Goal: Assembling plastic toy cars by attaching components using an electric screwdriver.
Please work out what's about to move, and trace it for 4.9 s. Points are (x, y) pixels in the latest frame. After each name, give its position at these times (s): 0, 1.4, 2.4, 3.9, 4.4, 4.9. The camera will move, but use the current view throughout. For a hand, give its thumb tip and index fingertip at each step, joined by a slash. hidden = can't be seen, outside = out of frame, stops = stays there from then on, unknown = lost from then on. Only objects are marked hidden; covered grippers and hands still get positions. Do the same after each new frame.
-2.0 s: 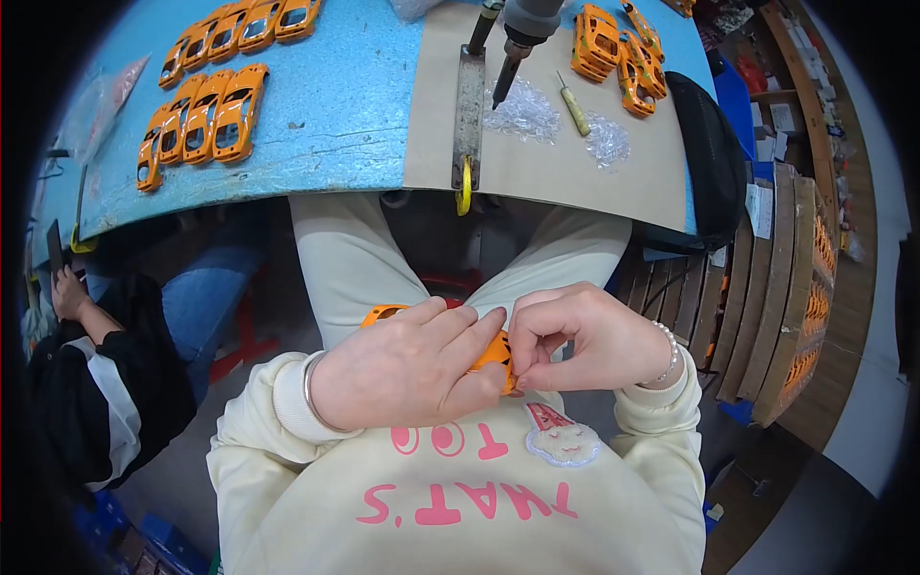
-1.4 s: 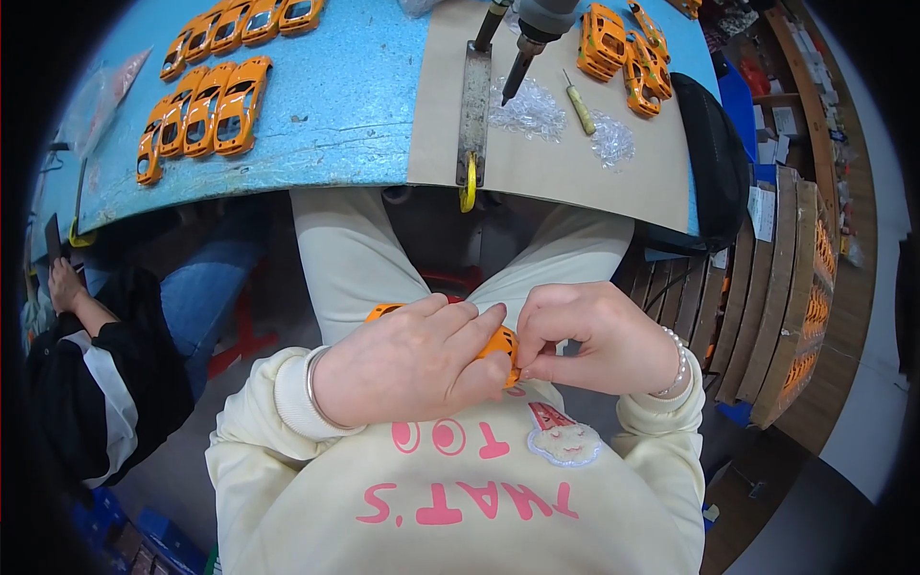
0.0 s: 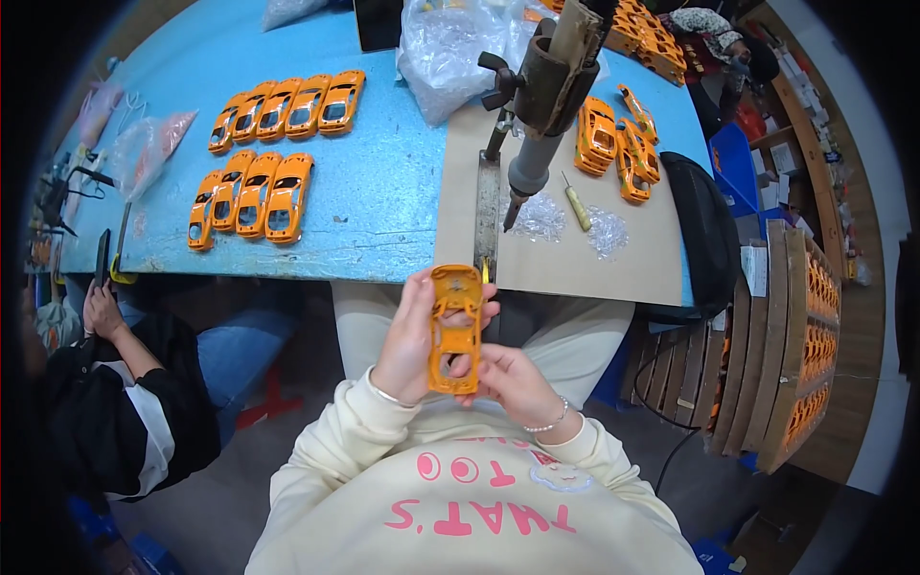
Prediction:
orange toy car body shell: (456, 329) (536, 294) (291, 184) (279, 194) stops
orange toy car body shell: (598, 132) (598, 132) (599, 130) (477, 364) (487, 374) (482, 413)
left hand: (423, 281)/(455, 272) (502, 289)/(517, 219) (303, 198)/(287, 170) (467, 326)/(487, 329) (494, 357)/(497, 344) (514, 438)/(500, 397)
right hand: (471, 371)/(455, 379) (602, 317)/(547, 352) (601, 170)/(609, 153) (613, 270)/(616, 269) (523, 335)/(525, 324) (512, 416)/(505, 404)

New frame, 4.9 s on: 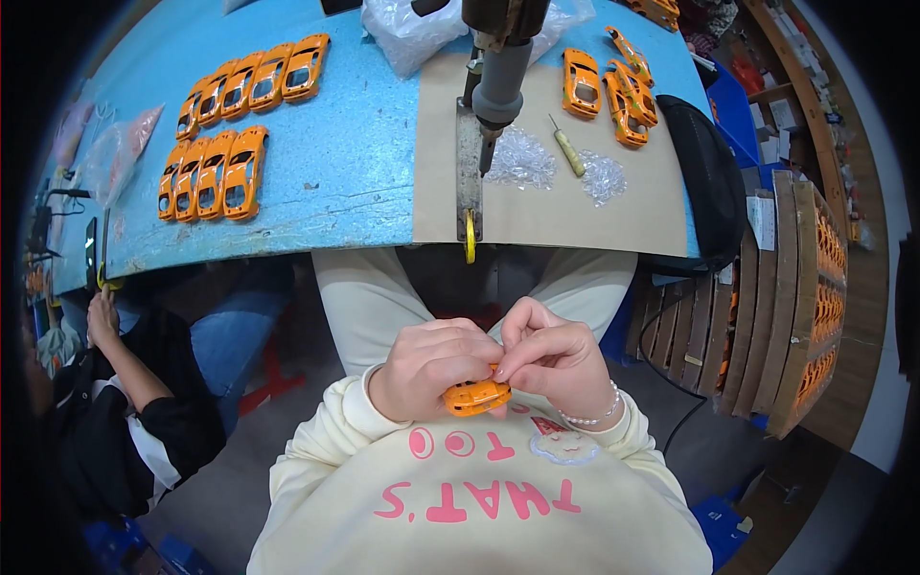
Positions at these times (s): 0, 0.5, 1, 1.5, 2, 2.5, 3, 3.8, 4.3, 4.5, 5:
orange toy car body shell: (470, 388) (470, 380) (443, 288) (489, 253) (487, 259) (421, 282) (444, 295) (471, 317) (487, 342) (486, 345) (479, 348)
left hand: (510, 411)/(490, 368) (507, 408)/(504, 380) (404, 223)/(441, 220) (407, 173)/(476, 169) (408, 182)/(472, 177) (372, 241)/(430, 230) (395, 250)/(453, 244) (442, 270)/(483, 265) (500, 380)/(488, 336) (498, 381)/(489, 339) (495, 385)/(491, 348)
right hand: (505, 387)/(497, 375) (509, 393)/(497, 367) (474, 311)/(462, 335) (567, 264)/(511, 329) (561, 269)/(508, 333) (523, 249)/(520, 245) (539, 197)/(549, 194) (528, 277)/(526, 264) (519, 363)/(512, 349) (518, 365)/(511, 353) (525, 371)/(521, 360)

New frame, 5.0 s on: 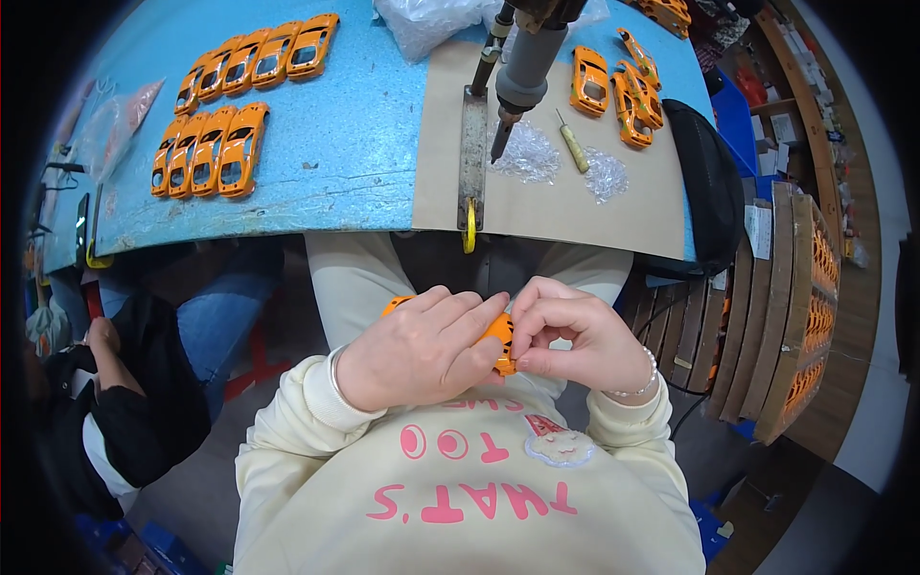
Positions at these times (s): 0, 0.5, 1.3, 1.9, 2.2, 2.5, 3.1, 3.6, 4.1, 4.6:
orange toy car body shell: (482, 339) (487, 345) (472, 328) (496, 242) (520, 239) (520, 243) (401, 223) (278, 145) (275, 154) (275, 154)
orange toy car body shell: (589, 79) (589, 79) (589, 79) (589, 79) (589, 79) (589, 79) (589, 79) (597, 77) (650, 130) (455, 308)
left hand: (490, 378)/(490, 340) (489, 383)/(493, 341) (482, 354)/(476, 329) (455, 203)/(480, 167) (477, 215)/(497, 154) (479, 224)/(498, 158) (377, 220)/(371, 157) (299, 158)/(286, 126) (373, 251)/(386, 231) (402, 260)/(451, 255)
right hand: (523, 365)/(520, 354) (523, 366)/(524, 352) (512, 314)/(515, 310) (543, 272)/(496, 311) (595, 271)/(527, 320) (596, 271)/(530, 322) (509, 270)/(478, 301) (573, 111)/(567, 113) (660, 166)/(651, 149) (555, 265)/(565, 258)

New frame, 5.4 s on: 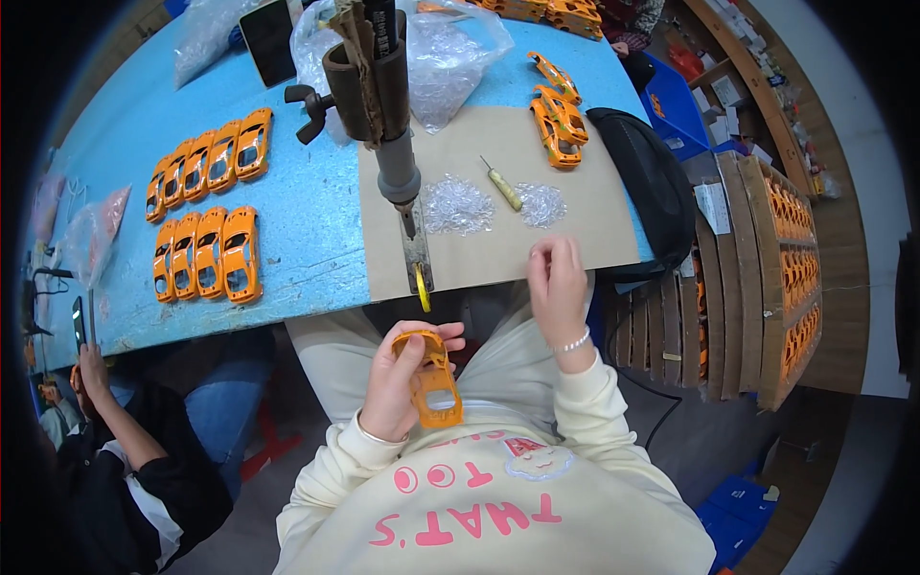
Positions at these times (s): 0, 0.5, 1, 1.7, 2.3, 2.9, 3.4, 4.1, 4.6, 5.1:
orange toy car body shell: (431, 378) (430, 387) (423, 419) (425, 432) (429, 435) (426, 416) (402, 313) (410, 312) (415, 313) (384, 346)
left hand: (415, 332)/(435, 331) (413, 336)/(435, 335) (465, 422)/(443, 391) (476, 441)/(454, 411) (479, 443)/(462, 414) (476, 426)/(470, 416) (351, 259)/(400, 254) (346, 248)/(409, 232) (349, 250)/(406, 238) (345, 309)/(393, 294)
right hand: (532, 259)/(537, 255) (467, 351)/(457, 339) (478, 396)/(469, 383) (473, 425)/(465, 416) (481, 430)/(479, 420) (479, 412)/(458, 388) (454, 313)/(437, 364) (502, 299)/(458, 372) (490, 305)/(456, 377) (448, 319)/(444, 333)

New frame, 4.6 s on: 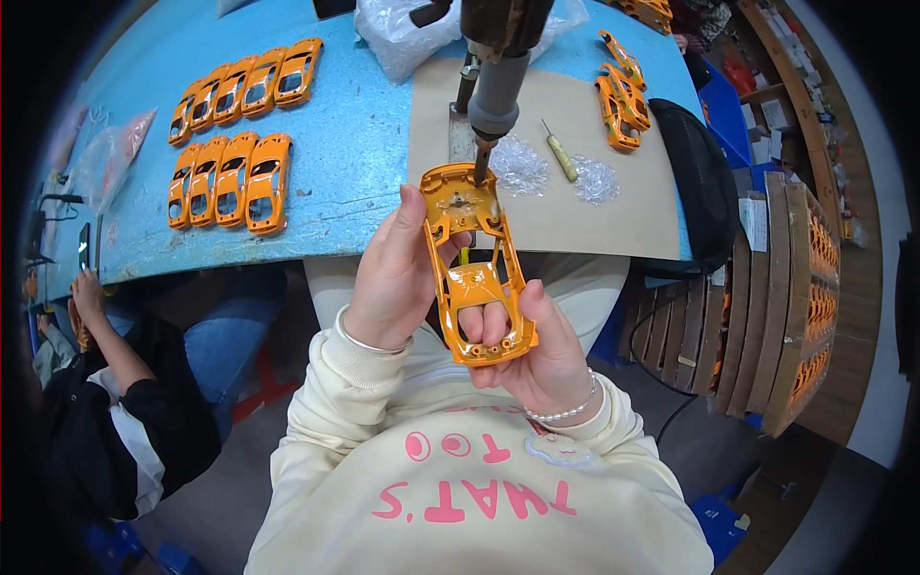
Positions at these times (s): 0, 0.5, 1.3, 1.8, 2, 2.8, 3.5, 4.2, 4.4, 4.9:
orange toy car body shell: (476, 264) (415, 300) (442, 315) (449, 315) (450, 316) (457, 322) (481, 352) (477, 363) (476, 363) (470, 346)
left hand: (397, 188)/(459, 187) (375, 255)/(429, 246) (392, 268)/(450, 262) (402, 267)/(459, 261) unknown
right hand: (544, 273)/(496, 343) (484, 281)/(477, 296) (509, 199)/(515, 192) (523, 191)/(528, 190) (524, 193)/(529, 192) (503, 279)/(497, 271) (511, 369)/(499, 357) (511, 376)/(508, 364) (507, 375)/(507, 365) (515, 322)/(517, 314)

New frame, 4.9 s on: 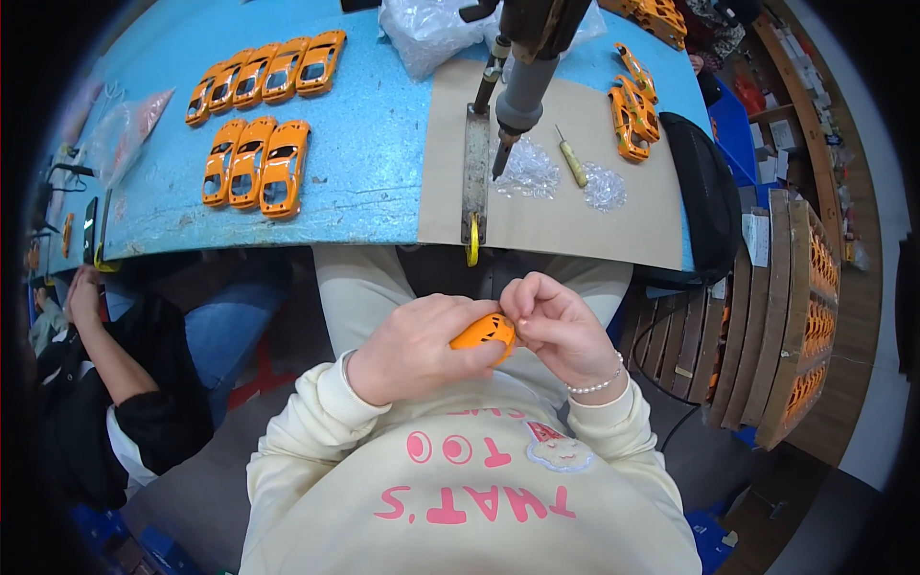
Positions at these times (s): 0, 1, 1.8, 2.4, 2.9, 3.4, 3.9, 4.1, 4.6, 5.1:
orange toy car body shell: (479, 336) (518, 253) (420, 234) (311, 151) (252, 152) (252, 165) stops
orange toy car body shell: (635, 70) (635, 70) (635, 70) (635, 70) (637, 71) (678, 149) (454, 321) (460, 326) (467, 326) (474, 329)
left hand: (486, 361)/(494, 340) (478, 233)/(498, 172) (396, 228)/(386, 170) (326, 164)/(308, 133) (252, 174)/(238, 149) (447, 315)/(462, 296) (410, 269)/(442, 260) (422, 271)/(453, 268) (441, 278)/(468, 276) (460, 278)/(477, 275)
right hand: (523, 316)/(525, 309) (603, 294)/(523, 330) (514, 284)/(466, 300) (630, 194)/(623, 194) (641, 90)/(649, 91) (681, 178)/(682, 184) (576, 244)/(588, 239) (589, 209)/(599, 201) (596, 212)/(598, 209) (510, 292)/(507, 282)

